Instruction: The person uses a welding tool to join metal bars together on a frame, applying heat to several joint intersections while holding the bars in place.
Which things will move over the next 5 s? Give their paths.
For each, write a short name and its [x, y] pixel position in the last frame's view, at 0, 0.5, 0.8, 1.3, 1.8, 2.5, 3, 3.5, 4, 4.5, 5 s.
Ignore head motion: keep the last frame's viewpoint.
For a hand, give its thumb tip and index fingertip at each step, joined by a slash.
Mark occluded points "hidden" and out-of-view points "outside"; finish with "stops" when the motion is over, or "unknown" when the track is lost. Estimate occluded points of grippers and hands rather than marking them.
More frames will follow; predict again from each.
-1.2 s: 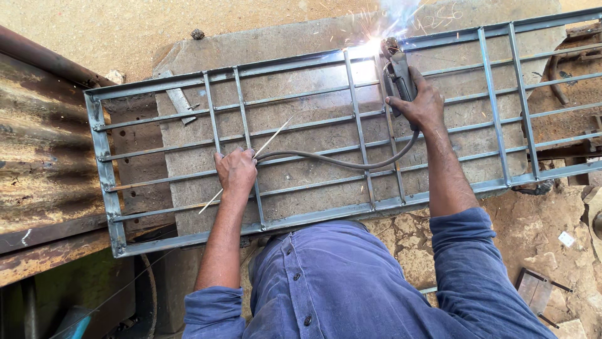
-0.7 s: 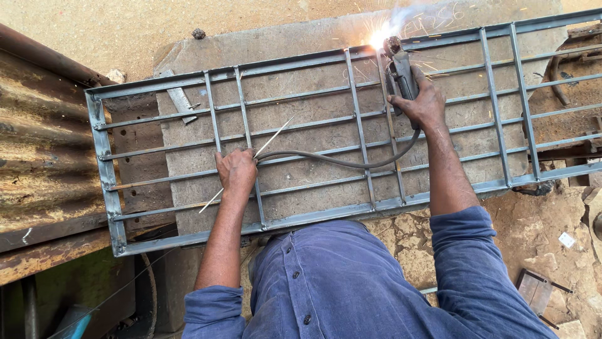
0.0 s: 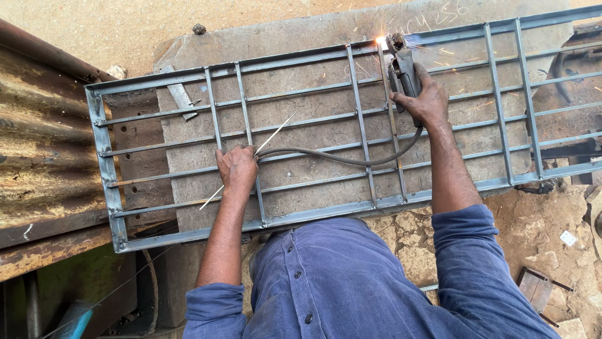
black welding electrode holder with cable: [404, 74] [421, 78] [453, 104] [465, 180] [451, 212] [509, 198] [485, 157] [493, 154] [494, 151] [497, 151] [492, 150]
thin pale welding rod: [247, 162] [245, 163] [247, 154] [245, 163] [251, 237] [316, 251] [362, 174] [364, 162] [357, 160] [359, 160] [355, 158]
left hand: [251, 159]/[251, 152] [255, 158]/[253, 153] [255, 154]/[255, 147] [252, 166]/[251, 160] [255, 240]/[251, 231] [327, 253]/[318, 246] [377, 171]/[365, 170] [360, 169]/[378, 148] [355, 168]/[373, 148] [363, 165]/[375, 148] [356, 163]/[370, 146]
right hand: [394, 98]/[418, 65] [410, 91]/[434, 65] [461, 113]/[444, 103] [489, 188]/[453, 170] [477, 220]/[445, 203] [497, 227]/[511, 186] [495, 191]/[498, 156] [502, 185]/[503, 153] [503, 181]/[505, 148] [504, 180]/[507, 148] [497, 179]/[504, 148]

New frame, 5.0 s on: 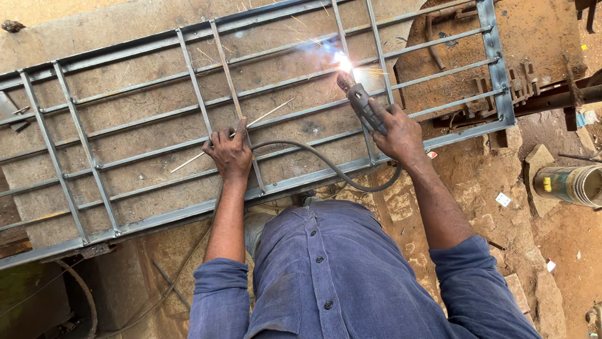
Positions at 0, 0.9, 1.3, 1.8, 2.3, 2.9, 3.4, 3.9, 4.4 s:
black welding electrode holder with cable: [363, 105] [380, 93] [386, 93] [388, 90] [390, 92] [389, 94] [390, 95] [484, 116] [453, 257]
thin pale welding rod: [232, 135] [230, 132] [227, 133] [227, 132] [227, 132] [226, 133] [223, 134] [221, 133] [228, 182]
left hand: [238, 140]/[245, 120] [235, 138]/[242, 117] [233, 136]/[241, 117] [234, 136]/[240, 117] [233, 137]/[240, 116] [233, 134]/[238, 116] [229, 136]/[236, 117] [228, 134]/[234, 118] [235, 185]/[240, 172]
right hand: [374, 136]/[373, 102] [388, 124]/[388, 91] [394, 125]/[393, 92] [395, 121]/[396, 89] [398, 120]/[397, 88] [395, 124]/[399, 90] [393, 125]/[401, 90] [473, 139]/[472, 112] [457, 276]/[435, 237]

